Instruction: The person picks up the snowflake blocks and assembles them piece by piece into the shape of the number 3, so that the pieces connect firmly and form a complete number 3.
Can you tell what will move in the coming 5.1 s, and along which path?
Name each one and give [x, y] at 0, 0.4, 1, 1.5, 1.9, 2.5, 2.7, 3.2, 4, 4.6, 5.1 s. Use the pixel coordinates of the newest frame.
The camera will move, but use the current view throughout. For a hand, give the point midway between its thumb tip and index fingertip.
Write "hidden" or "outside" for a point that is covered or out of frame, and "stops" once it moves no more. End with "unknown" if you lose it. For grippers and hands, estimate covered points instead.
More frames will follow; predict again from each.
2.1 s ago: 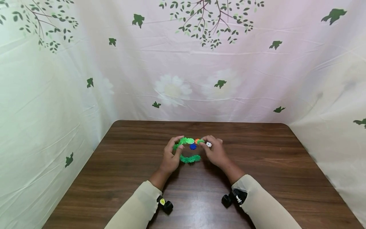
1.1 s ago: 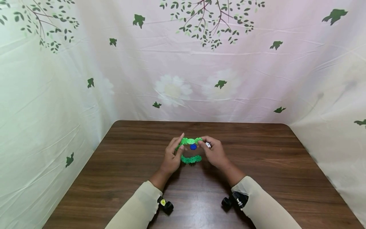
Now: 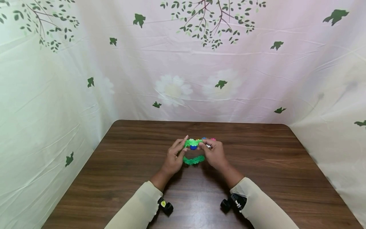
green snowflake block chain: [185, 151] [185, 151] [181, 149] [181, 149] [183, 150] [184, 150] [184, 150] [186, 149] [185, 150] [184, 155] [174, 155]
light green snowflake block: [199, 141] [198, 141] [197, 139] [194, 137] [196, 137] [191, 134] [189, 134] [184, 133] [181, 134] [180, 134] [186, 141]
left hand: [189, 143] [188, 142] [188, 141] [189, 143] [186, 143] [186, 143] [186, 143] [184, 140] [183, 138] [190, 142] [195, 150]
right hand: [201, 146] [200, 146] [201, 146] [203, 144] [203, 148] [205, 149] [206, 150] [210, 150] [213, 150] stops

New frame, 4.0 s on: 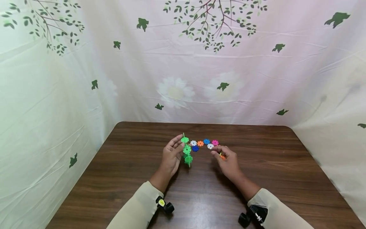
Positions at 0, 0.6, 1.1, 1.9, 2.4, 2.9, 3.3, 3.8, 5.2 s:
green snowflake block chain: [187, 151] [186, 157] [176, 157] [175, 157] [174, 157] [174, 158] [175, 157] [175, 158] [177, 160]
light green snowflake block: [184, 135] [183, 136] [188, 143] [186, 145] [185, 145] [186, 145] [186, 145] [187, 146] [189, 147]
yellow snowflake block: [217, 153] [217, 153] [217, 153] [217, 153] [217, 153] [216, 154] [216, 154] [215, 155] [204, 157]
left hand: [186, 140] [192, 144] [197, 152] [194, 153] [194, 153] [194, 154] [195, 154] [195, 155] [198, 156]
right hand: [215, 152] [215, 152] [218, 152] [224, 154] [222, 156] [220, 156] [220, 157] [219, 158] [207, 161]

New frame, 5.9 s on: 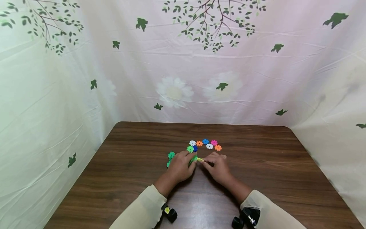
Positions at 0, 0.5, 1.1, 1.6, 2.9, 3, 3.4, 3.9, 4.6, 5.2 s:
yellow snowflake block: [221, 166] [221, 166] [221, 166] [221, 166] [213, 163] [212, 162] [207, 162] [204, 161] [202, 162] [201, 162]
right hand: [203, 163] [203, 165] [205, 164] [217, 163] [213, 163] [211, 162] [207, 162] [205, 162] [203, 164] [203, 165]

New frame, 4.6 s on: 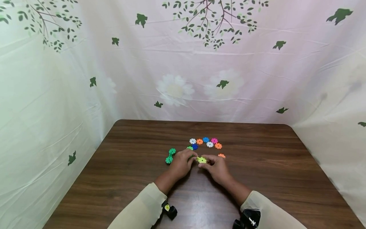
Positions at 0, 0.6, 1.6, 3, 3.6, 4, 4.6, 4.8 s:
orange snowflake block: [221, 156] [221, 156] [220, 155] [219, 155] [213, 157] [211, 159] [209, 160] [208, 161]
left hand: [200, 159] [200, 159] [202, 165] stops
right hand: [203, 162] [203, 163] [217, 156] [221, 157] [217, 159] [215, 161] [213, 162] [212, 163]

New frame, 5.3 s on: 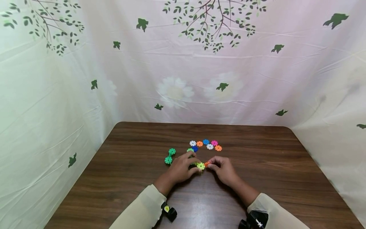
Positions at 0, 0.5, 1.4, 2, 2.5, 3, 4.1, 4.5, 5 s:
green snowflake block chain: [176, 160] [176, 160] [176, 160] [174, 173] [172, 169] [174, 165] stops
yellow snowflake block: [201, 166] [201, 168] [200, 166] [201, 168] hidden hidden hidden [193, 169] [193, 170]
orange snowflake block: [207, 164] [207, 166] [206, 165] [204, 166] [203, 166] [201, 167] stops
right hand: [210, 167] [210, 168] [209, 167] [209, 167] [209, 167] [212, 162] [220, 150] [221, 151] [221, 154]

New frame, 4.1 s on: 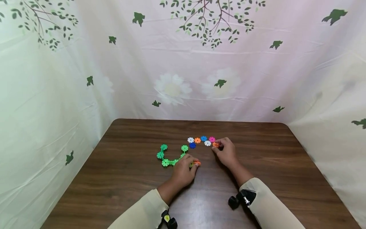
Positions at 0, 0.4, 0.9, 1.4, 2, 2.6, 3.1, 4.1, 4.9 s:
orange snowflake block: [216, 144] [216, 144] [215, 146] [217, 147] [215, 148] [210, 155] [207, 160] [205, 160] [203, 160]
right hand: [217, 146] [219, 147] [219, 150] [219, 148] [218, 148] [213, 157] [210, 163] [207, 163] [208, 160]

